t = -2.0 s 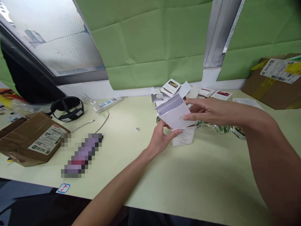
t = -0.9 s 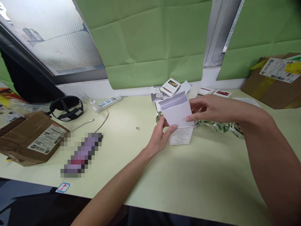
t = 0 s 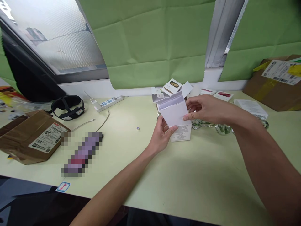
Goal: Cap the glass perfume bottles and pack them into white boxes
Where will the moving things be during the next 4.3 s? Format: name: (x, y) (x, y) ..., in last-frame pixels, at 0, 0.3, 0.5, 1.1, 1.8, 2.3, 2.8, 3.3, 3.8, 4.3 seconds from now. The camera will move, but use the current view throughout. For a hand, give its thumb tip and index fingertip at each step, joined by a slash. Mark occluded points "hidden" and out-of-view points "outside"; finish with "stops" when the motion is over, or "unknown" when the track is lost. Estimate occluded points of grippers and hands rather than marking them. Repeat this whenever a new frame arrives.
white cardboard box insert: (177, 110) (176, 109) (176, 109) (184, 116) (185, 119) (185, 121) (184, 122) stops
left hand: (178, 126)/(171, 116) (177, 126)/(171, 115) (177, 125)/(170, 114) (180, 129)/(176, 117) (180, 129)/(177, 117) stops

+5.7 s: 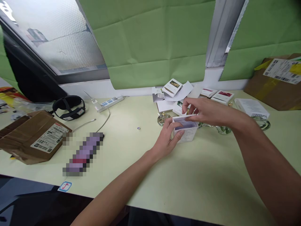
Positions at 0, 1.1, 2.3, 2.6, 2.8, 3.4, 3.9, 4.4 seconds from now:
white printed perfume box: (186, 133) (151, 143) (149, 147) stops
clear glass perfume bottle: (164, 119) (164, 119) (164, 120) (163, 120) (163, 121) (163, 123) (163, 124) (171, 130)
small gold spray nozzle: hidden hidden (176, 126) (177, 131) (178, 131) (180, 127) (186, 122) (188, 120)
left hand: (182, 132)/(183, 128) (149, 130)/(148, 135) (164, 124)/(162, 118) (161, 126)/(168, 113) (160, 127)/(168, 115) (159, 128)/(168, 116) (162, 130)/(164, 119) (169, 130)/(169, 124)
right hand: (188, 118)/(186, 114) (199, 101)/(198, 100) (178, 132)/(173, 126) (179, 133)/(173, 128) (179, 133)/(174, 129) (180, 128)/(179, 122) (188, 124)/(185, 117) (190, 122)/(190, 114)

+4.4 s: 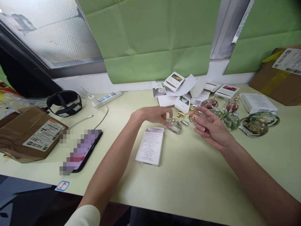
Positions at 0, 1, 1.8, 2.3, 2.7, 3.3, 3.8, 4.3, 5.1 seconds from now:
clear glass perfume bottle: (174, 126) (180, 129) stops
small gold spray nozzle: (193, 116) (191, 115) (192, 118) (192, 118) (193, 117) (189, 117) (189, 117) (184, 117) (180, 122)
left hand: (172, 127)/(171, 120) (194, 118)/(200, 108) (197, 118)/(203, 109) (193, 121)/(201, 108) (194, 117)/(199, 106) (191, 118)/(193, 111) (191, 118)/(196, 121) (187, 120)/(193, 124) (181, 122)/(184, 124)
right hand: (195, 118)/(195, 110) (193, 122)/(193, 114) (192, 123)/(196, 114) (193, 122)/(193, 115) (192, 120)/(191, 114) (190, 122)/(190, 118) (190, 122)/(190, 119) (186, 126)/(187, 121) (184, 133)/(182, 122)

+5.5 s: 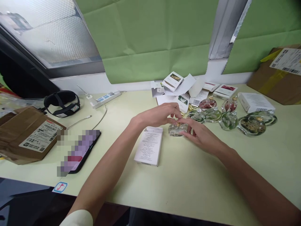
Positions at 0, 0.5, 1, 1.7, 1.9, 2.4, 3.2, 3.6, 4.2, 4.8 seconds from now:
gold perfume cap: hidden hidden hidden (179, 114) (179, 114) (178, 111) (176, 106) (180, 113) (179, 118) (179, 120)
left hand: (179, 123)/(181, 126) (179, 123)/(180, 125) (175, 122)/(183, 126) (170, 121)/(176, 118) (170, 111)/(173, 109) (175, 119)/(186, 114) (177, 110)/(182, 106) (182, 116)/(185, 113) (181, 122)/(184, 120) (162, 131)/(158, 128)
right hand: (182, 133)/(177, 124) (182, 133)/(177, 125) (182, 134)/(177, 126) (182, 134)/(176, 124) (183, 134)/(176, 125) (182, 134)/(177, 122) (183, 131)/(176, 122) (184, 131)/(182, 112) (183, 131)/(178, 117) (183, 131)/(180, 115)

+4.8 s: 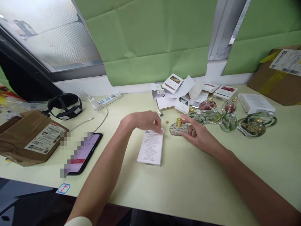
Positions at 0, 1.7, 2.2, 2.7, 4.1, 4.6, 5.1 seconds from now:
white printed perfume box: (151, 148) (183, 133) stops
clear glass perfume bottle: (179, 129) hidden (181, 116) (181, 118) (179, 120) (180, 122) (181, 123)
gold perfume cap: (179, 122) hidden (184, 101) (182, 107) (178, 112) (181, 115) (183, 115)
left hand: (162, 133)/(159, 130) (178, 130)/(174, 116) (179, 131)/(174, 118) (180, 132)/(174, 117) (176, 128)/(174, 119) stops

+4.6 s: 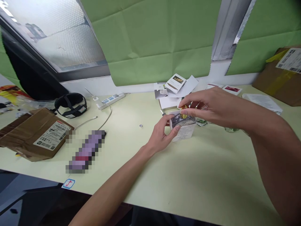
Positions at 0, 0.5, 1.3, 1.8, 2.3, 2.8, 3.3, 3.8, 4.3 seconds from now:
right hand: (182, 112)/(181, 112) (182, 113)/(183, 114) (181, 114)/(183, 115) (181, 114)/(182, 116) (181, 116)/(183, 119) (182, 120)/(186, 122) (180, 120)/(184, 122) (180, 119)/(187, 123) (179, 121)/(187, 125)

